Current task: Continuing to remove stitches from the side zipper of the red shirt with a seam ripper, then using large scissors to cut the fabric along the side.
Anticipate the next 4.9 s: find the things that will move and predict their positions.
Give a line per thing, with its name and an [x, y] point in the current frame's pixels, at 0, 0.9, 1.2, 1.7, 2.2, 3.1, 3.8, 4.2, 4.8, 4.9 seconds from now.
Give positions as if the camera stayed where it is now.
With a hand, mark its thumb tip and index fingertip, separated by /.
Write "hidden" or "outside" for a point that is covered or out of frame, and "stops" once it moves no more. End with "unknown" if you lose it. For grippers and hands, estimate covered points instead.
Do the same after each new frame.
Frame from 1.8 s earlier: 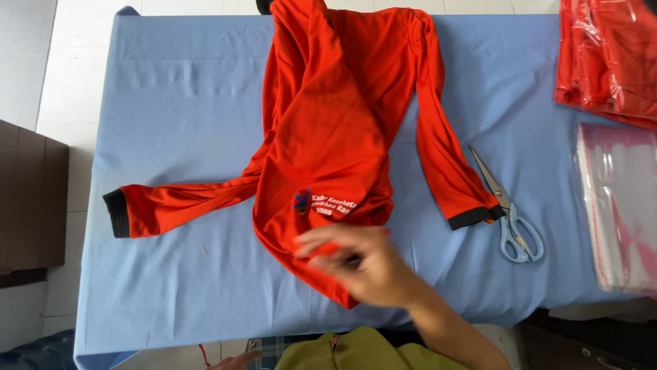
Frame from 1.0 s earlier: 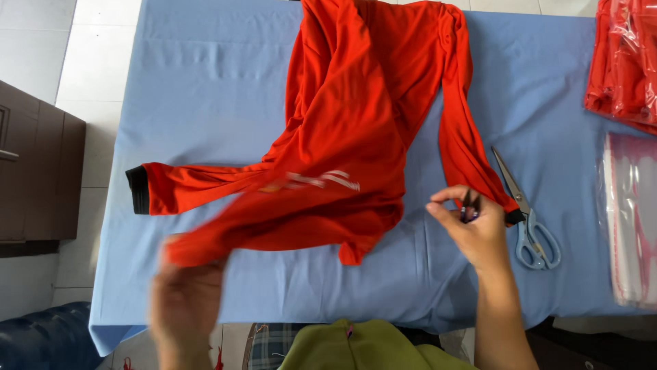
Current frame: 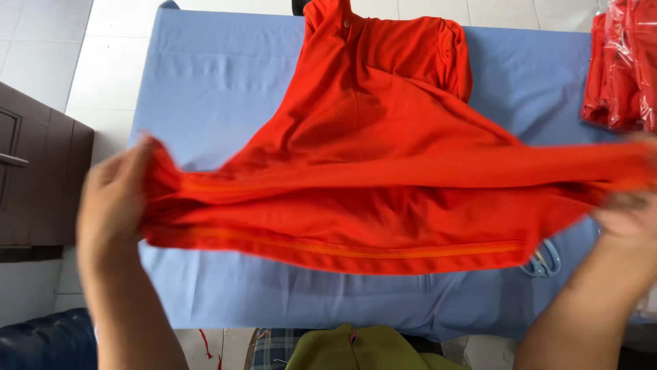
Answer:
red long-sleeved shirt: [375, 159] [355, 150] [345, 144] [331, 144] [348, 139] [326, 141] [337, 140] [363, 141] [353, 137] [354, 139]
small black thread snips: [439, 210] [565, 182] [493, 194] [430, 232] [267, 209] [249, 204] [252, 203] [487, 212] [399, 248] [388, 253]
left hand: [144, 149]/[144, 190] [201, 260]/[205, 212] [217, 272]/[218, 211] [221, 245]/[225, 223] [248, 198]/[244, 195] [231, 201]/[234, 207] [240, 203]/[239, 205] [114, 283]/[117, 267] [320, 229]/[320, 203] [348, 227]/[342, 197]
right hand: [615, 166]/[604, 158] [533, 178]/[534, 173] [466, 177]/[472, 175] [406, 239]/[409, 230] [259, 222]/[256, 216] [249, 213]/[257, 209] [253, 213]/[261, 213] [468, 209]/[456, 226] [375, 246]/[378, 243] [366, 255]/[368, 248]

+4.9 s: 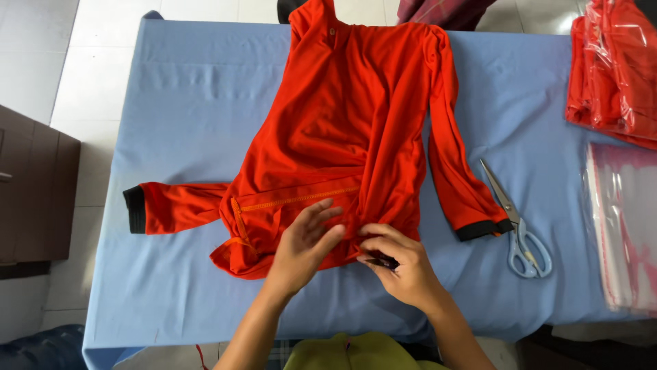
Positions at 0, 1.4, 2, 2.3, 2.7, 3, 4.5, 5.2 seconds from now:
small black thread snips: [382, 261] [393, 223] [366, 231] [371, 218] stops
left hand: [341, 236]/[334, 206] [336, 225]/[343, 214] [321, 220]/[329, 219] [313, 216]/[317, 221] [327, 220]/[330, 232] [337, 229]/[330, 205] [342, 226]/[340, 218] [324, 222]/[327, 223]
right hand: [360, 264]/[361, 257] [379, 224]/[373, 231] [344, 234]/[343, 224] [347, 227]/[344, 227] [349, 242]/[348, 235] [354, 234]/[352, 241] [349, 233]/[344, 230] [345, 228]/[344, 228]

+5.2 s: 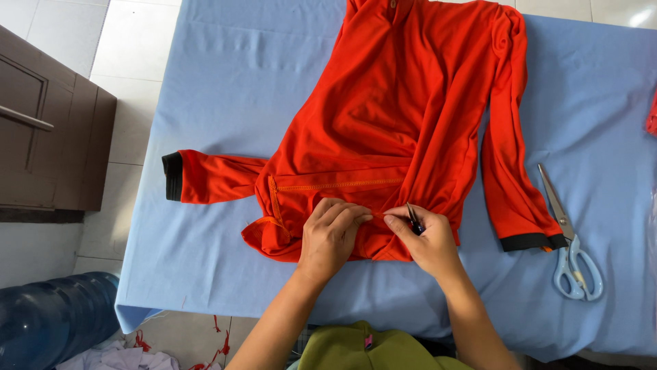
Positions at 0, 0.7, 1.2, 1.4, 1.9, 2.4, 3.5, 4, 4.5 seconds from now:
small black thread snips: [415, 220] [379, 233] [380, 227] [374, 223] [374, 223] [388, 225] [365, 218] stops
left hand: [366, 214]/[368, 216] [358, 212]/[357, 220] [363, 216]/[360, 225] [363, 215]/[360, 225] [359, 216]/[356, 225] [344, 214]/[347, 214] [351, 214]/[349, 218] [352, 214]/[352, 220] [346, 213]/[349, 222]
right hand: [386, 223]/[384, 222] [367, 236]/[370, 230] [371, 229]/[377, 225] [371, 229]/[375, 227] [372, 229]/[375, 228] [375, 226]/[378, 224] [360, 226]/[367, 223] [365, 223]/[372, 222] [365, 225]/[370, 226]

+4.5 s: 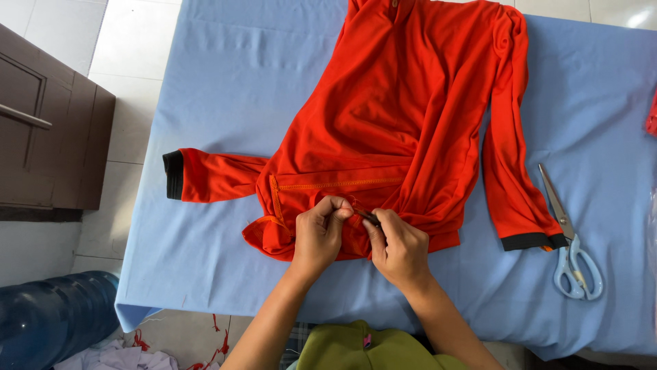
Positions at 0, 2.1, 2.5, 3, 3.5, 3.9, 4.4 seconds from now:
small black thread snips: [370, 218] [405, 208] [410, 212] [413, 206] [408, 208] [378, 208] [345, 211]
left hand: [349, 212]/[352, 221] [238, 360]/[238, 344] [364, 216]/[363, 215] [327, 201]/[334, 208] [347, 221]/[343, 204] [327, 210]/[330, 216] [323, 207]/[322, 219]
right hand: [368, 224]/[372, 225] [391, 213]/[392, 221] [393, 217]/[392, 217] [397, 213]/[395, 213] [391, 213]/[389, 216] [364, 215]/[364, 217] [345, 223]/[349, 220]

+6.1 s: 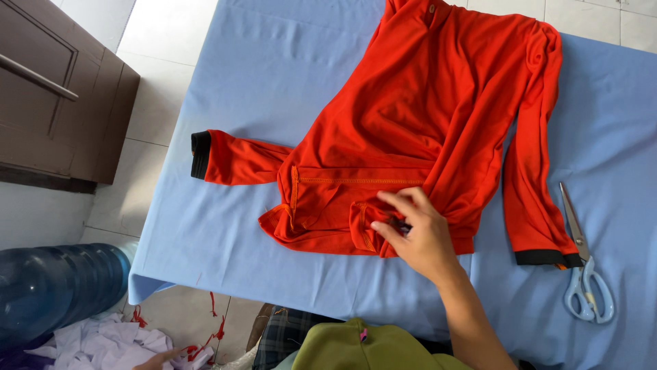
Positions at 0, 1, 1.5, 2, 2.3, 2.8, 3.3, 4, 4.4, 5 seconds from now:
red long-sleeved shirt: [409, 128] [428, 136] [422, 140] [416, 135] stops
small black thread snips: [399, 225] [590, 243] [524, 228] [456, 227] [453, 231] [431, 225] [417, 220] [417, 217] [416, 216] [458, 227]
left hand: [196, 343]/[197, 353] [383, 233]/[390, 229] [445, 230]/[444, 230] [417, 219]/[418, 217] [416, 214]/[413, 214] [410, 211]/[410, 215] [405, 212]/[407, 217] stops
right hand: [380, 227]/[383, 210] [573, 232]/[569, 253] [506, 216]/[517, 219] [427, 220]/[430, 215] [434, 227]/[434, 213] [421, 228]/[427, 227] [419, 229]/[425, 226] [419, 228]/[425, 222] [418, 227]/[424, 221] [427, 230]/[432, 211]

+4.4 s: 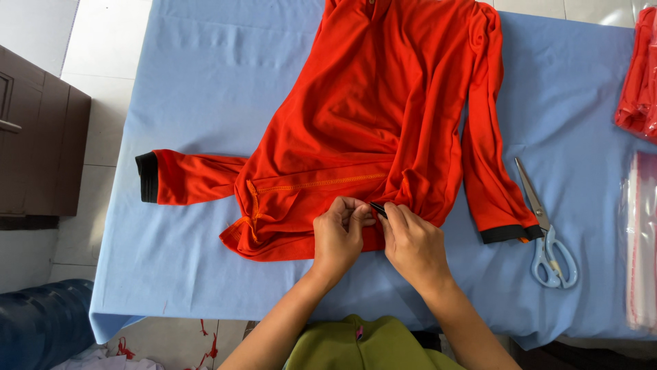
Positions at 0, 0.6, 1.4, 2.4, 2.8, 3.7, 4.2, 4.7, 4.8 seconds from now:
small black thread snips: [379, 210] [418, 216] [564, 280] [477, 256] [443, 281] [423, 270] [414, 265] [425, 272] [425, 268]
left hand: [366, 209]/[368, 214] [361, 209]/[369, 216] [382, 271]/[397, 272] [412, 258]/[415, 250] [399, 262]/[402, 256] [403, 270]/[401, 268] [402, 271]/[401, 270] [408, 268]/[409, 267] [408, 267]/[407, 268]
right hand: [382, 220]/[387, 214] [389, 223]/[392, 204] [523, 279]/[520, 257] [431, 263]/[441, 247] [410, 265]/[420, 258] [419, 281]/[423, 267] [417, 276]/[421, 264] [426, 286]/[429, 271] [428, 283]/[431, 270]

